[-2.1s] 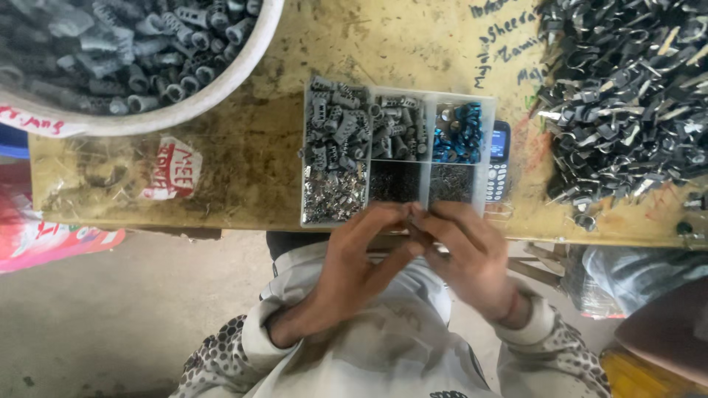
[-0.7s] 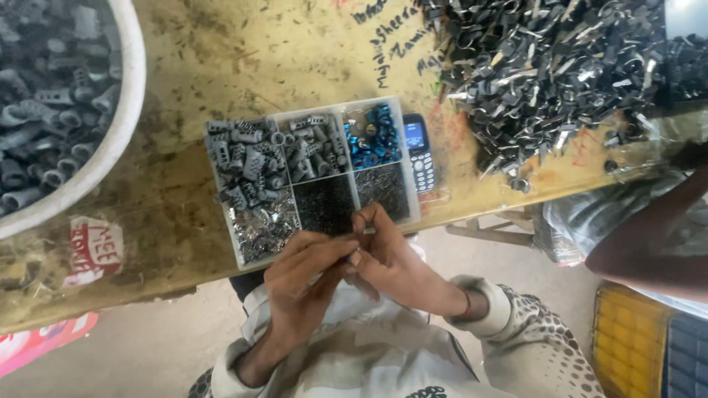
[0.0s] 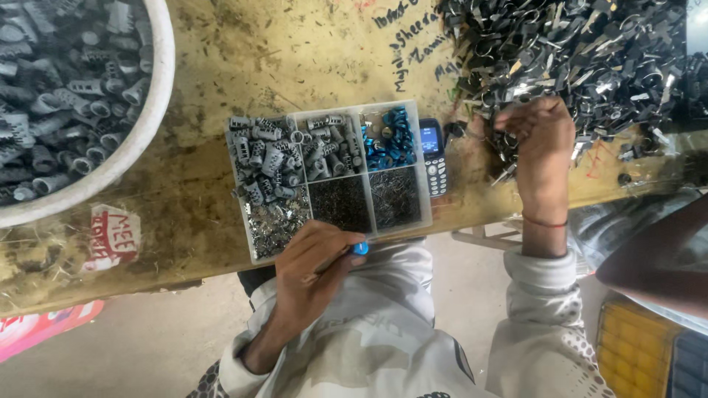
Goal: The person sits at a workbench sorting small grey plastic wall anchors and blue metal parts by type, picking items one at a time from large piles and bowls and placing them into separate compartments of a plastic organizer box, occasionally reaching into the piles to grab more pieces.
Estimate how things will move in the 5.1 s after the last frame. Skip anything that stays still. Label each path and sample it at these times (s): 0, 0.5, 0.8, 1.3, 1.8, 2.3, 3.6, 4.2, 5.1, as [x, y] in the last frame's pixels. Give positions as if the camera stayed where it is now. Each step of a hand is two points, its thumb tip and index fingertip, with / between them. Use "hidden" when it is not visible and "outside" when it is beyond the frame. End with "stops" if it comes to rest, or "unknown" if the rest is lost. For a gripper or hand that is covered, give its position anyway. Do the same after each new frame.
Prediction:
grey plastic barrel with blue cap: [361, 249] [365, 252] [372, 252] [376, 244] [425, 200] [478, 151] stops
left hand: [358, 256]/[357, 236] [365, 261]/[367, 238] [367, 260]/[372, 238] [372, 252]/[374, 233] [375, 272]/[378, 251] [288, 241]/[291, 229] [346, 237]/[348, 223] [351, 238]/[353, 222] [341, 244]/[344, 229]
right hand: [544, 115]/[536, 113] [479, 151]/[508, 124] [470, 149]/[479, 126] [416, 231]/[402, 214] [379, 274]/[366, 226] [367, 220]/[366, 209] [377, 222]/[370, 224] [373, 230]/[366, 229] [367, 232]/[358, 223]

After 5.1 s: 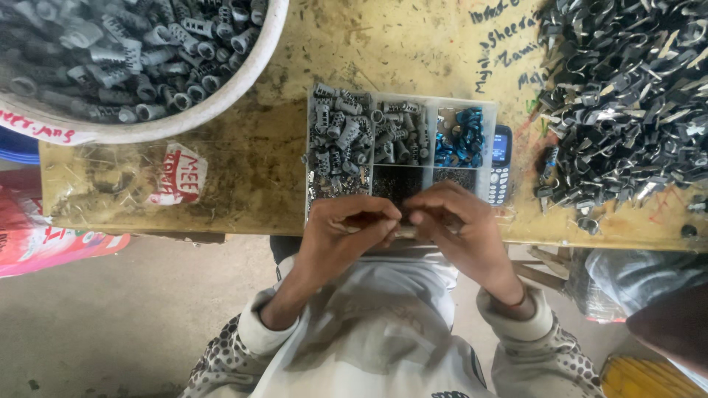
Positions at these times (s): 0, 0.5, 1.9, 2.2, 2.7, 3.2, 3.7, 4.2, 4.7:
left hand: [388, 223]/[395, 210] [392, 226]/[402, 213] [404, 227]/[405, 219] [401, 231]/[407, 227] [402, 233]/[410, 227] [400, 234]/[405, 226] [398, 245]/[401, 241] [392, 256]/[398, 248] [384, 221]/[389, 219]
right hand: [415, 219]/[409, 207] [409, 223]/[402, 222] [447, 212]/[445, 207] [419, 237]/[424, 228] [424, 230]/[417, 238] [420, 232]/[419, 235] [411, 244]/[412, 236] [415, 255]/[408, 244] [407, 152]/[417, 145]

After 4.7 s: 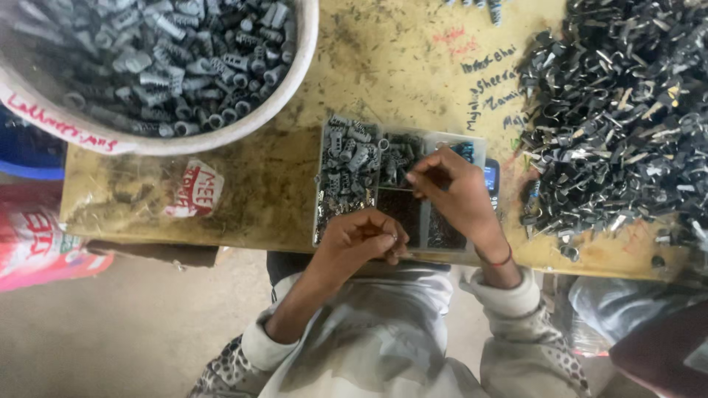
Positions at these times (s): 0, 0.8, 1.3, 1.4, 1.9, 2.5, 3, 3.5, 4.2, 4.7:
grey perforated plastic barrel: hidden [404, 169] [416, 247] [413, 250] [409, 251] [402, 245] [405, 239] [407, 245] [418, 248] [420, 250]
blue metal cap: hidden hidden hidden hidden hidden hidden [466, 165] [499, 165] [426, 251] [425, 247]
left hand: [388, 239]/[392, 238] [393, 242]/[397, 239] [403, 253]/[402, 250] [398, 254]/[397, 250] [400, 257]/[394, 256] [402, 250]/[400, 236] [399, 242]/[406, 237] [400, 245]/[405, 239] [403, 266]/[415, 248] [405, 273]/[415, 256]
right hand: [409, 178]/[418, 172] [413, 178]/[421, 165] [424, 250]/[420, 232] [421, 248]/[418, 233] [436, 263]/[416, 242] [428, 245]/[423, 216] [456, 169]/[460, 162] [496, 168]/[494, 158] [438, 255]/[426, 240] [436, 249]/[429, 240]

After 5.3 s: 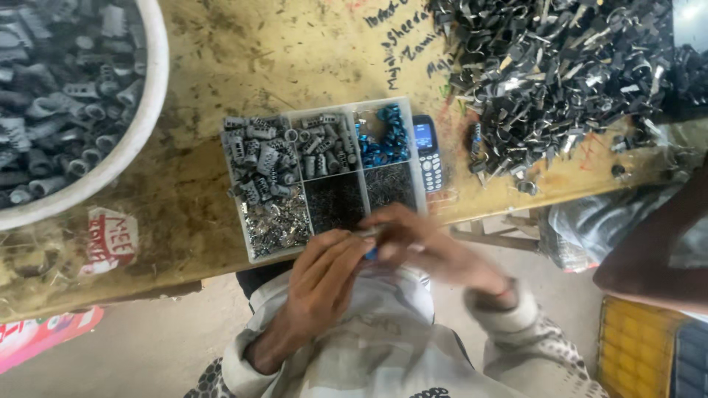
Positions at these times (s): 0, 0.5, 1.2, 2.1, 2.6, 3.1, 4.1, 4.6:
grey plastic barrel with blue cap: [476, 135] [476, 135] [476, 135] [358, 193] hidden hidden hidden hidden
blue metal cap: [371, 254] [372, 241] [363, 240] [359, 228] [374, 242] hidden hidden hidden
black metal clip: hidden hidden [476, 162] [382, 206] [394, 258] hidden hidden hidden
left hand: [364, 257]/[364, 239] [371, 247]/[370, 227] [363, 245]/[362, 228] [350, 241]/[350, 219] [363, 252]/[369, 238] [291, 223]/[292, 210] [300, 226]/[298, 216] [293, 224]/[288, 220]
right hand: [388, 258]/[371, 229] [477, 170]/[494, 151] [475, 172]/[484, 152] [385, 222]/[405, 206] [377, 275]/[363, 219] [355, 209]/[348, 197] stops

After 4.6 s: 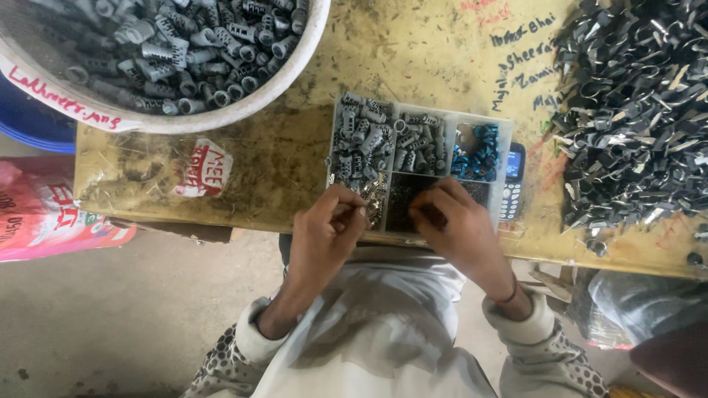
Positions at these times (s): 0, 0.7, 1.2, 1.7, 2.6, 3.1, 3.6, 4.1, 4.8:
left hand: [362, 211]/[359, 206] [360, 213]/[363, 198] [363, 216]/[356, 213] [359, 215]/[360, 206] [416, 238]/[424, 221] [413, 240]/[423, 224] [415, 237]/[420, 226] [420, 236]/[423, 226] [413, 232]/[419, 230]
right hand: [419, 217]/[419, 205] [411, 205]/[420, 194] [419, 205]/[422, 197] [419, 203]/[423, 194] [431, 233]/[420, 227] [429, 240]/[428, 232] [472, 222]/[478, 207] [458, 227]/[457, 222] [432, 235]/[433, 231]

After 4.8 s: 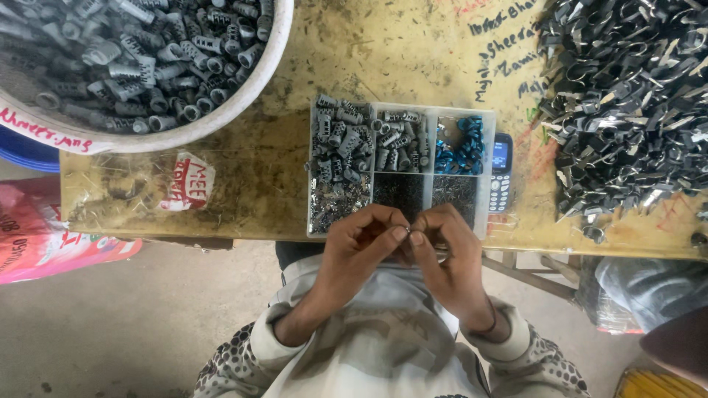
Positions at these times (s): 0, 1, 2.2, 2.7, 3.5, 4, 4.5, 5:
blue metal cap: hidden hidden hidden hidden hidden hidden [456, 197] [429, 241]
left hand: [398, 232]/[405, 228] [398, 252]/[402, 248] [401, 238]/[396, 237] [398, 239]/[392, 240] [406, 249]/[406, 235] [399, 238]/[398, 233] [388, 249]/[407, 232] [408, 265]/[414, 250]
right hand: [419, 233]/[420, 229] [415, 251]/[410, 239] [412, 240]/[414, 213] [435, 236]/[410, 220] [405, 254]/[408, 222] [449, 130]/[456, 121] [468, 217]/[462, 194] [439, 248]/[425, 229]

